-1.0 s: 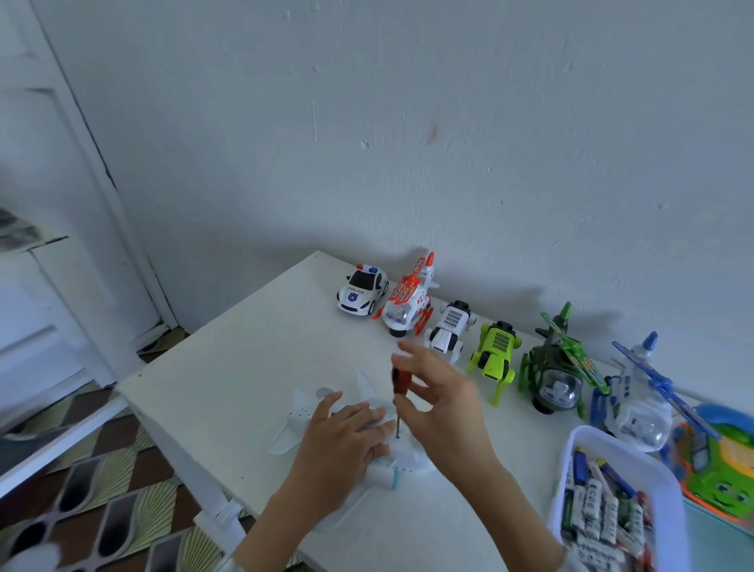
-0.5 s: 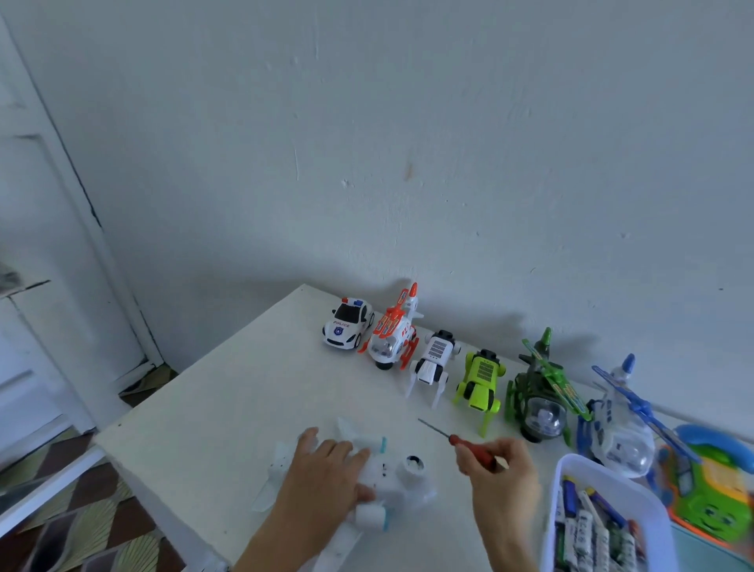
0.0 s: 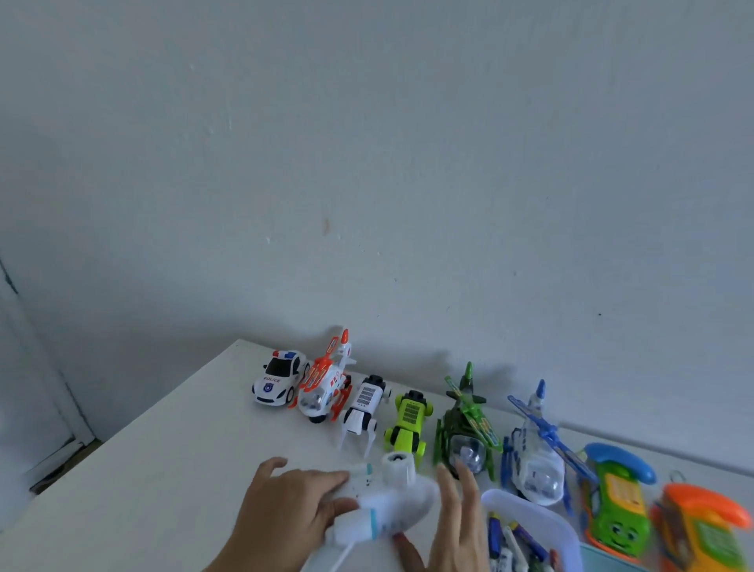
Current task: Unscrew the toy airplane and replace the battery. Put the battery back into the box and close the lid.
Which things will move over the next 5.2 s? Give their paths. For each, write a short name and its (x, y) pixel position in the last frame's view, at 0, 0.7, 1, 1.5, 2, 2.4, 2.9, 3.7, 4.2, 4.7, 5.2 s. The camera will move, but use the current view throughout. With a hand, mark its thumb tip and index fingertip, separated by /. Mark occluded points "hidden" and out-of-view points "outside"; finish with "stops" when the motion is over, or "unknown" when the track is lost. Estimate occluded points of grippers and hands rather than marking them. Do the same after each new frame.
white and blue toy airplane: (359, 509) outside outside outside outside stops
red-handled screwdriver: (404, 517) (429, 540) (429, 540) (429, 540) (429, 540) (429, 540) (406, 549) hidden hidden hidden hidden
teal plastic lid: (610, 561) (610, 561) (610, 561) (610, 561) (610, 561) (610, 561) (610, 561) outside outside outside outside
clear plastic box of batteries: (528, 540) (528, 540) (528, 540) (528, 540) (528, 540) (528, 540) (528, 540) (528, 540) outside outside outside
left hand: (360, 479)/(352, 491) outside outside outside/(734, 492) outside/(669, 522) (442, 536)/(430, 516) outside/(407, 551) outside/(535, 561) (469, 569)/(488, 528) outside outside
right hand: (389, 525)/(424, 468) outside outside outside outside outside outside outside (567, 557)/(574, 533) (538, 556)/(543, 521) (534, 538)/(536, 517)

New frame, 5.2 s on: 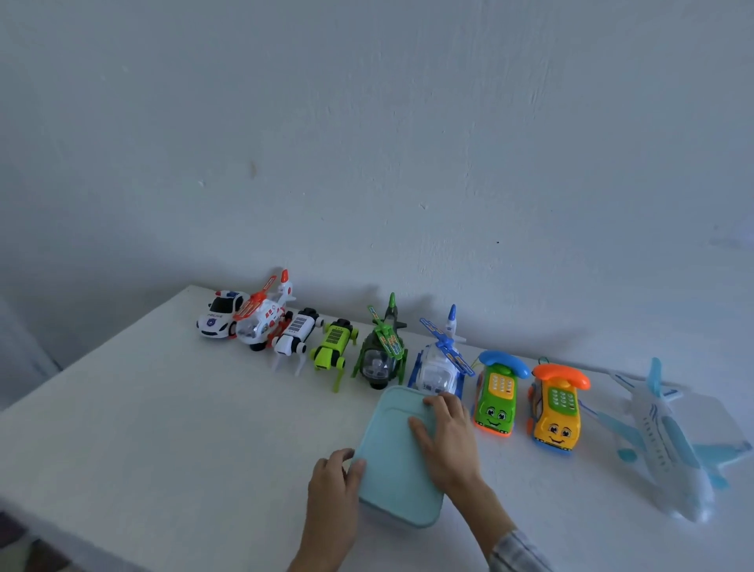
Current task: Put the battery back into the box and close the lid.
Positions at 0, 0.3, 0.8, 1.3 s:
teal plastic lid: (401, 455) (372, 466) (359, 461) (369, 444)
clear plastic box of batteries: (397, 467) (373, 475) (360, 470) (367, 451)
left hand: (358, 458)/(356, 452) (325, 447)/(334, 458) (319, 433)/(300, 419) (340, 402)/(339, 385)
right hand: (408, 417)/(422, 407) (395, 417)/(421, 400) (398, 410)/(409, 429) (423, 407)/(419, 435)

